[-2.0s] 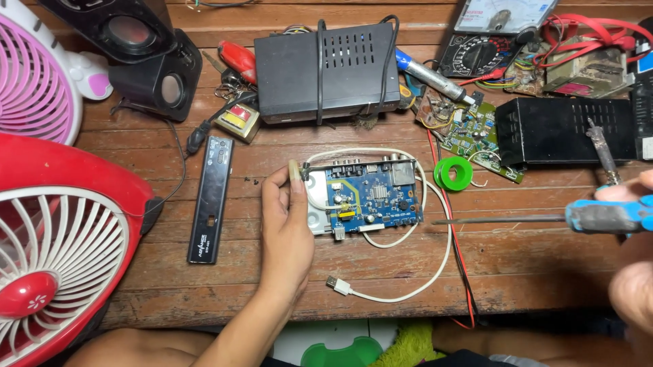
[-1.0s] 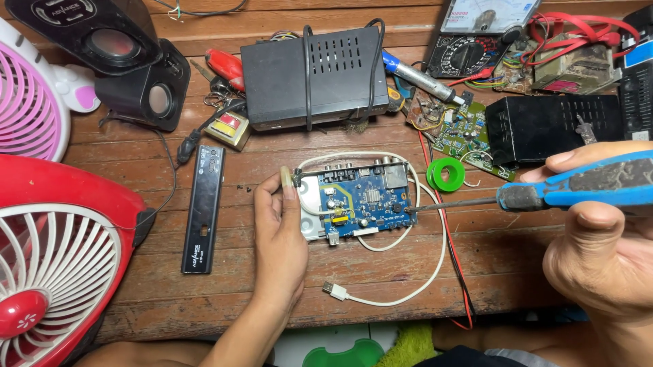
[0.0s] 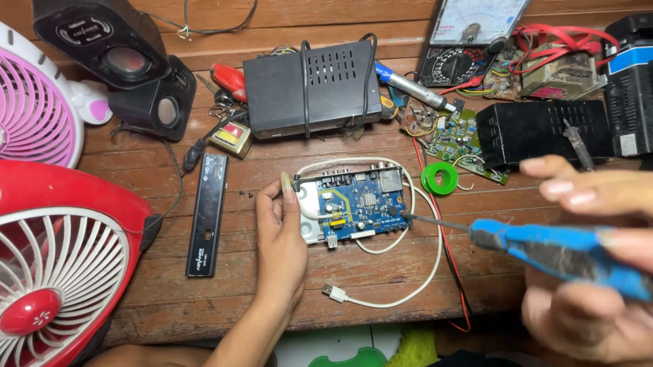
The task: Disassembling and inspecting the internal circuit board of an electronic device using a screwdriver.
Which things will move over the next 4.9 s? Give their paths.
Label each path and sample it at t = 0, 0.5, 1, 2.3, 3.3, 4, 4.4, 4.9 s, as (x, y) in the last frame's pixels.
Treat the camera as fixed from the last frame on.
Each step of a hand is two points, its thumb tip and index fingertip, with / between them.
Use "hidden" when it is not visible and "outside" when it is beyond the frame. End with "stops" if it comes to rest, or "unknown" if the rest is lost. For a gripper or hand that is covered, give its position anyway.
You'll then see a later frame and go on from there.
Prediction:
blue-handled screwdriver: (525, 243) (462, 251) (510, 241) (508, 195) (493, 220) (498, 196) (503, 212) (511, 208)
left hand: (287, 191)/(291, 180) (285, 191)/(290, 183) (287, 189)/(291, 182) (289, 191)/(292, 181) (301, 212)/(276, 172) (294, 211)/(273, 172) (293, 210)/(275, 173) (289, 204)/(298, 190)
right hand: (604, 286)/(627, 229) (623, 313)/(550, 308) outside/(609, 257) (637, 191)/(590, 157) (597, 254)/(535, 201) (606, 223)/(559, 146) (600, 244)/(550, 193) (616, 237)/(551, 160)

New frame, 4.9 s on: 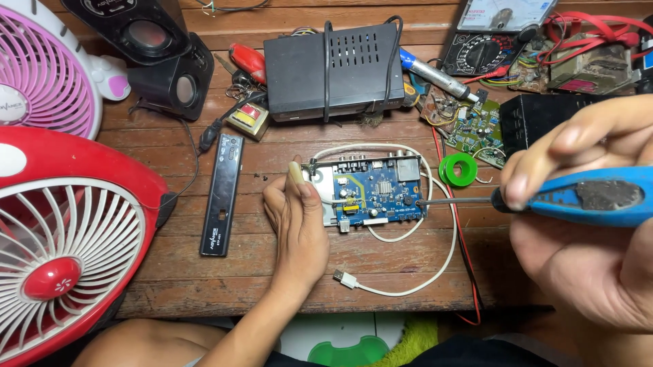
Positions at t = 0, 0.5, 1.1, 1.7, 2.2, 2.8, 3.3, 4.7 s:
blue-handled screwdriver: (541, 199) (544, 209) (539, 190) (529, 191) (535, 199) (563, 203) (532, 226) (481, 156)
blue circuit board in metal chassis with white USB lead: (367, 192) (367, 191) (369, 192) (369, 192) (369, 191) (375, 189) (365, 192) (389, 185)
left hand: (303, 189)/(311, 177) (302, 189)/(312, 187) (304, 188)/(307, 169) (304, 188)/(308, 170) (306, 190)/(305, 168) (366, 206)/(336, 168) (321, 180)/(297, 150) (360, 187)/(338, 145)
right hand: outside/(585, 152) (652, 280)/(582, 157) outside/(585, 127) (640, 229)/(583, 149) (651, 246)/(589, 150) outside/(641, 200) (647, 200)/(608, 190) (600, 166)/(530, 133)

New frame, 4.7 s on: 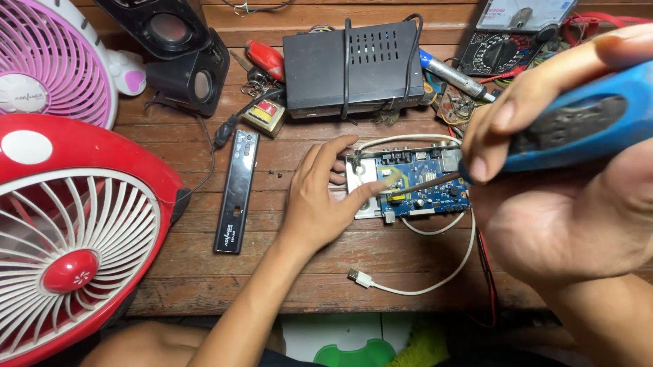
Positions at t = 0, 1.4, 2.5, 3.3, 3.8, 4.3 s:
blue-handled screwdriver: (525, 148) (380, 177) (277, 191) (274, 189) (287, 193) (313, 167)
blue circuit board in metal chassis with white USB lead: (408, 183) (385, 203) (350, 200) (357, 209) (360, 213) (370, 205)
left hand: (379, 185)/(356, 142) (367, 219)/(353, 161) (357, 174)/(360, 162) (363, 210)/(346, 160) (368, 220)/(351, 162) (367, 222)/(358, 159)
right hand: outside/(573, 126) (367, 201)/(392, 123) (244, 195)/(254, 143) (249, 210)/(242, 187) (285, 205)/(279, 177) (308, 182)/(293, 146)

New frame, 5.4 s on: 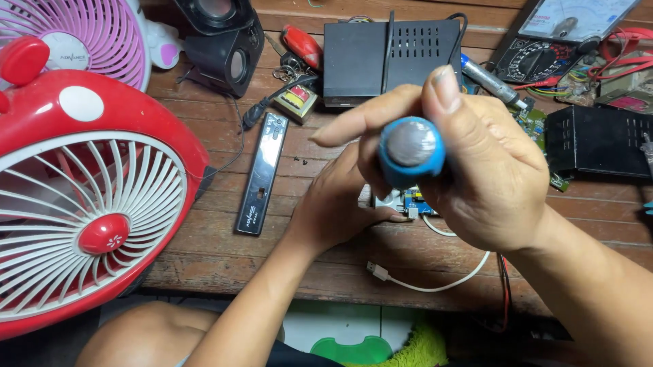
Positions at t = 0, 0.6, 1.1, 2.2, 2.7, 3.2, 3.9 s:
blue-handled screwdriver: (411, 150) (395, 152) (358, 151) (384, 146) (357, 160) (337, 179) (408, 154)
blue circuit board in metal chassis with white USB lead: (413, 201) (409, 201) (405, 203) (397, 203) (456, 173) (460, 173) (420, 203)
left hand: (394, 215)/(391, 146) (393, 216)/(384, 185) (401, 200)/(384, 161) (418, 188)/(411, 156) (377, 203)/(361, 190) (385, 208)/(379, 160) (398, 220)/(394, 158)
right hand: (445, 80)/(326, 129) (436, 90)/(333, 130) (378, 163)/(308, 109) (402, 161)/(324, 108) (347, 185)/(316, 152) (305, 210)/(318, 176) (434, 148)/(387, 144)

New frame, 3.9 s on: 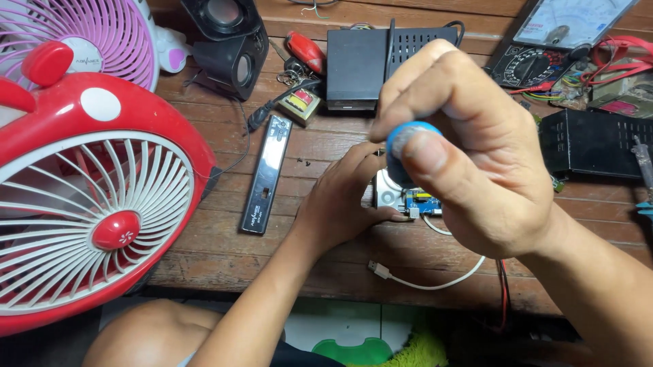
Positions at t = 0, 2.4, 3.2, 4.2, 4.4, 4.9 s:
blue-handled screwdriver: (408, 146) outside (547, 188) (550, 178) stops
blue circuit board in metal chassis with white USB lead: (418, 201) (445, 185) (450, 181) (439, 185) (440, 184) (460, 169)
left hand: (398, 218)/(394, 157) (402, 217)/(389, 164) (407, 217)/(393, 161) (404, 215)/(392, 159) (405, 221)/(393, 160) (437, 205)/(439, 190)
right hand: (432, 138)/(389, 138) outside (552, 213)/(571, 210) (478, 210)/(493, 211) (481, 209)/(496, 208) (474, 201)/(482, 201)

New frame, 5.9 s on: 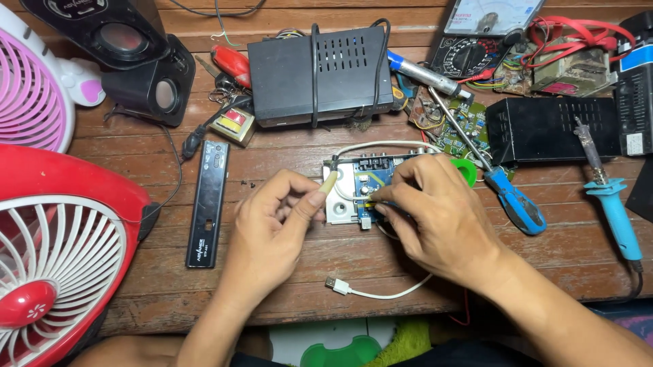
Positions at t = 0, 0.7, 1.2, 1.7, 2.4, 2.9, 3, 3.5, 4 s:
blue circuit board in metal chassis with white USB lead: (372, 183) (383, 187) (385, 187) (378, 189) (384, 188) (383, 188) (381, 189) (371, 180) (339, 200)
left hand: (321, 194)/(321, 204) (316, 208)/(317, 219) (318, 204)/(321, 215) (263, 177)/(266, 176) (254, 183)/(266, 165) (321, 183)/(305, 158) (325, 185)/(305, 155) (316, 196)/(334, 173) (321, 190)/(315, 165)
right hand: (381, 202)/(386, 196) (350, 201)/(352, 198) (323, 218)/(327, 212) (400, 175)/(415, 160) (430, 173)/(435, 149) (429, 156)/(443, 153) (432, 151)/(446, 155) (431, 209)/(444, 213) (381, 270)/(384, 254)

